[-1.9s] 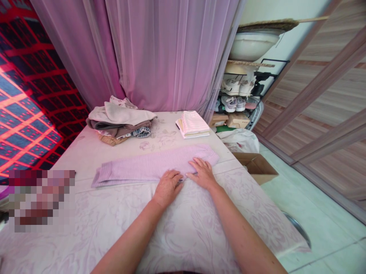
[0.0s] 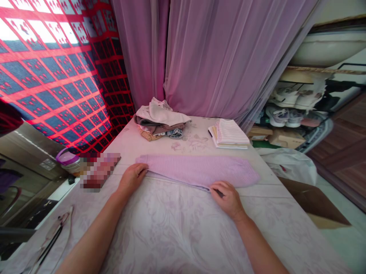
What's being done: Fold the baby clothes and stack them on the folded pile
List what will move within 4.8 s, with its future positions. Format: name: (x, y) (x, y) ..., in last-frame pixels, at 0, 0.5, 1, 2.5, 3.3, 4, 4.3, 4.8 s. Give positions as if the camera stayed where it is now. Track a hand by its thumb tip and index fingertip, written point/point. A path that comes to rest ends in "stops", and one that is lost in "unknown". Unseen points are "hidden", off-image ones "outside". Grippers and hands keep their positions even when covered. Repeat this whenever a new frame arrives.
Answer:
left hand: (146, 170)/(149, 169) (145, 172)/(146, 171) (141, 166)/(136, 166) (171, 179)/(170, 167) (171, 178)/(169, 166) (171, 179)/(169, 167) (171, 177)/(168, 166) (166, 173)/(164, 164)
right hand: (212, 188)/(209, 190) (212, 189)/(210, 192) (211, 188)/(210, 192) (201, 158)/(198, 155) (184, 157)/(185, 158) (169, 156)/(170, 157) (171, 155)/(169, 155) (178, 170)/(175, 162)

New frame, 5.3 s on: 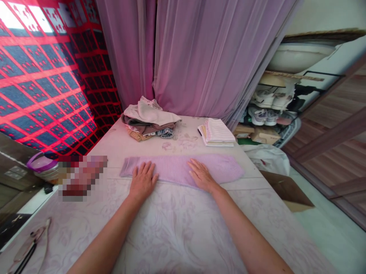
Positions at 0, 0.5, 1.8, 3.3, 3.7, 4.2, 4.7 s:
lilac ribbed baby pants: (183, 170) (182, 169) (181, 168) (172, 169) (178, 169) stops
left hand: (156, 174)/(154, 164) (166, 175)/(166, 166) (208, 172)/(204, 160) (205, 173)/(201, 160) (169, 173)/(165, 160) (166, 172)/(163, 160) (166, 171)/(163, 161)
right hand: (189, 174)/(185, 165) (206, 180)/(201, 176) (234, 170)/(234, 171) (214, 164)/(214, 157) (214, 164)/(214, 157) (201, 171)/(200, 163) (204, 171)/(201, 165)

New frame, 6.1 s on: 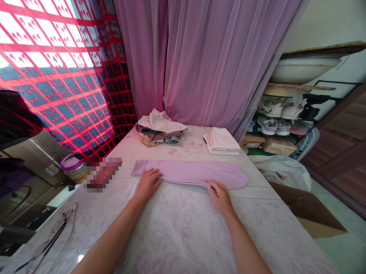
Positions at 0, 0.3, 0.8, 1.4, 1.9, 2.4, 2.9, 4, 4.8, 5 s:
left hand: (161, 180)/(162, 175) (155, 178)/(158, 175) (138, 176)/(146, 174) (139, 174)/(142, 175) (141, 173)/(142, 175) (138, 175)/(142, 175) (147, 165)/(149, 164) (170, 168)/(172, 163) (161, 170)/(157, 162) (161, 170)/(157, 162)
right hand: (209, 185)/(205, 183) (210, 185)/(206, 183) (209, 186)/(206, 183) (212, 192)/(205, 191) (199, 188)/(197, 189) (200, 189)/(197, 191) (199, 189)/(197, 189) stops

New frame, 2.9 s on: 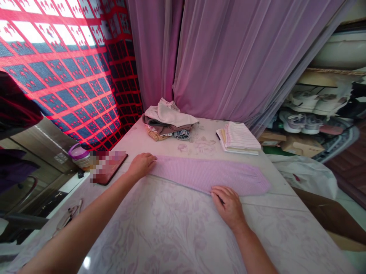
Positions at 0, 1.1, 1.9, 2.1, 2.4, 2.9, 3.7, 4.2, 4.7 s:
lilac ribbed baby pants: (206, 174) (206, 174) (205, 175) (202, 175) (199, 173) (199, 174) (201, 174) (202, 175) (196, 173)
left hand: (155, 162)/(157, 161) (179, 167)/(181, 161) (169, 168)/(165, 158) (169, 168)/(165, 158) unknown
right hand: (213, 194)/(210, 193) (213, 194)/(209, 192) (213, 194)/(208, 191) (213, 193)/(208, 191) (213, 193)/(208, 191) (214, 192)/(208, 191) (212, 192)/(207, 191) (212, 192)/(208, 191) (223, 179)/(216, 176)

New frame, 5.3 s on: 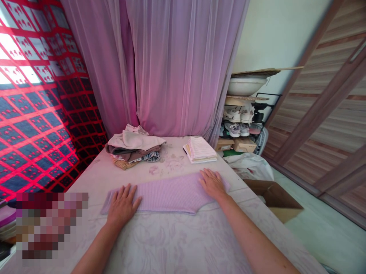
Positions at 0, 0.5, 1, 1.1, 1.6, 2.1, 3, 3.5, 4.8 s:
right hand: (201, 180)/(201, 173) (216, 171)/(216, 168) (212, 176)/(217, 178) (211, 174)/(217, 176) (214, 173)/(218, 170) (197, 183)/(197, 175) (176, 199)/(176, 189) unknown

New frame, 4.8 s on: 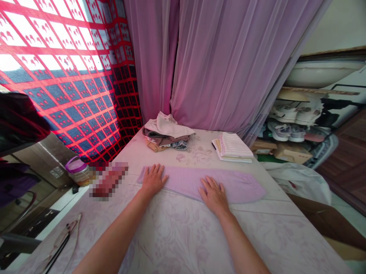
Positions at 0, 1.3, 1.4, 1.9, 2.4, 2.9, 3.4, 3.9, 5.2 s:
left hand: (167, 175)/(163, 167) (146, 180)/(143, 175) (144, 179)/(142, 177) (145, 178)/(143, 181) (144, 178)/(143, 180) (144, 178)/(141, 176) (144, 177)/(140, 174) (153, 181)/(154, 174) (160, 184)/(161, 177)
right hand: (201, 188)/(201, 179) (213, 196)/(209, 191) (206, 199)/(202, 195) (193, 195)/(189, 194) (193, 196)/(190, 196) (193, 196)/(188, 194) (194, 197)/(188, 195) (169, 167)/(166, 167) (161, 172)/(158, 171)

